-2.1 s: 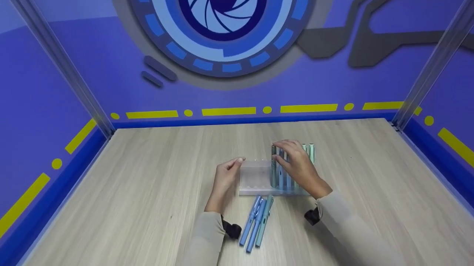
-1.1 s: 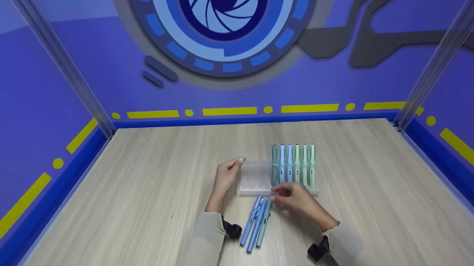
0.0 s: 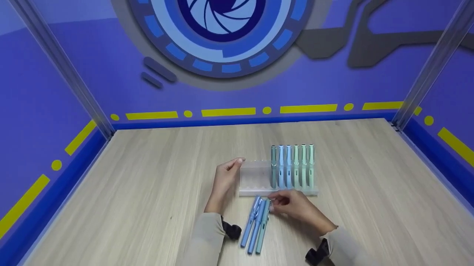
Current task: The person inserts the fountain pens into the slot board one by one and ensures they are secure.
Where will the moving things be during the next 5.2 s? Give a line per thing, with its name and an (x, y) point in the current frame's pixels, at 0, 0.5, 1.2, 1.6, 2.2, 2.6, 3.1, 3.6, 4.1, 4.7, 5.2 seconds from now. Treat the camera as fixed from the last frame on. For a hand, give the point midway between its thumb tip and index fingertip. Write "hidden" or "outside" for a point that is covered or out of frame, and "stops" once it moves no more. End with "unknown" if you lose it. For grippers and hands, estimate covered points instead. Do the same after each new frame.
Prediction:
teal green fountain pen: (263, 226) (261, 230) (258, 230) (260, 227) (263, 218) (269, 210) (273, 200) (273, 192) (272, 179) (271, 169) (269, 169)
right hand: (272, 206) (272, 211) (274, 212) (275, 207) (276, 194) (277, 186) (278, 178) (277, 169) (279, 156) (277, 152) (274, 154)

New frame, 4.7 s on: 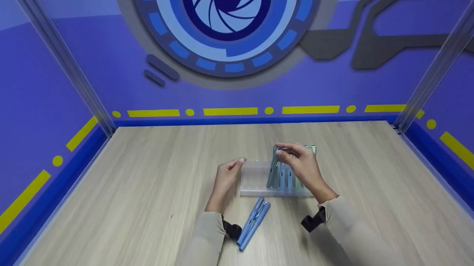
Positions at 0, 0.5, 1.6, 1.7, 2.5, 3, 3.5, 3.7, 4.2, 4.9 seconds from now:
right hand: (279, 152) (276, 154) (271, 157) (271, 156) (269, 154) (269, 153) (271, 152) (273, 153) (275, 167) (267, 198)

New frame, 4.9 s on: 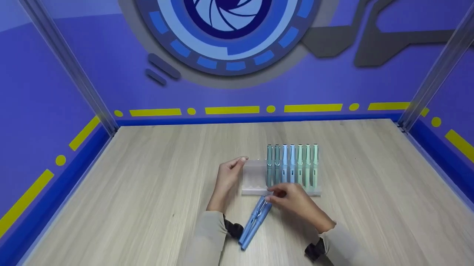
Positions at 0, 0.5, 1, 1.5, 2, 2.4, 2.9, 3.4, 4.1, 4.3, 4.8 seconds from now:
blue fountain pen: (257, 225) (257, 225) (256, 226) (257, 227) (258, 230) (266, 233) (265, 235) (269, 234) (271, 227) (271, 226) (273, 213)
right hand: (269, 197) (267, 204) (267, 206) (268, 208) (268, 209) (269, 211) (268, 212) (269, 211) (269, 202) (269, 200) (270, 189)

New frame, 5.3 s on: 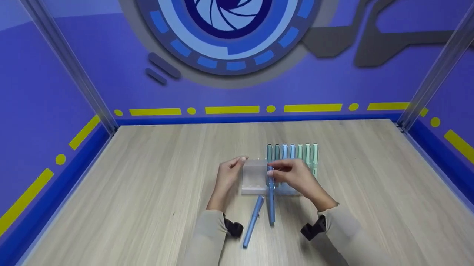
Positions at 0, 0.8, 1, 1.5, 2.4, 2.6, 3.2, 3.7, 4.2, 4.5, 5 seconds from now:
blue fountain pen: (271, 195) (268, 175) (267, 169) (265, 167) (262, 167) stops
right hand: (271, 172) (273, 153) (273, 151) (270, 152) (264, 155) (263, 154) (263, 152) (263, 151) (266, 149) (267, 153) (264, 178)

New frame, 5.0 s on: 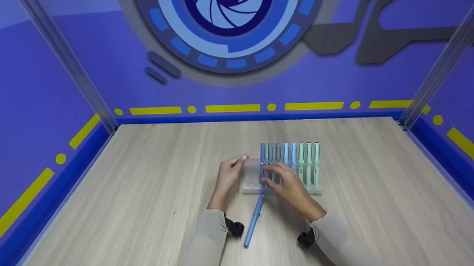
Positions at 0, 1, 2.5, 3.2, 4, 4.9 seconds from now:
blue fountain pen: (254, 220) (253, 221) (253, 221) (254, 216) (260, 196) (261, 170)
right hand: (265, 177) (263, 205) (267, 205) (266, 194) (268, 175) (270, 154)

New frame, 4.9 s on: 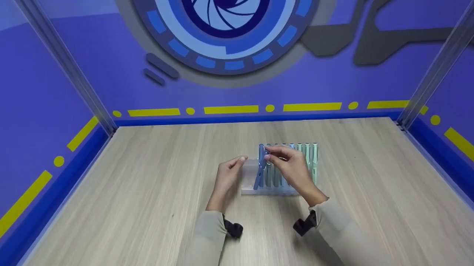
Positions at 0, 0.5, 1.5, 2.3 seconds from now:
right hand: (268, 155) (263, 156) (257, 157) (256, 151)

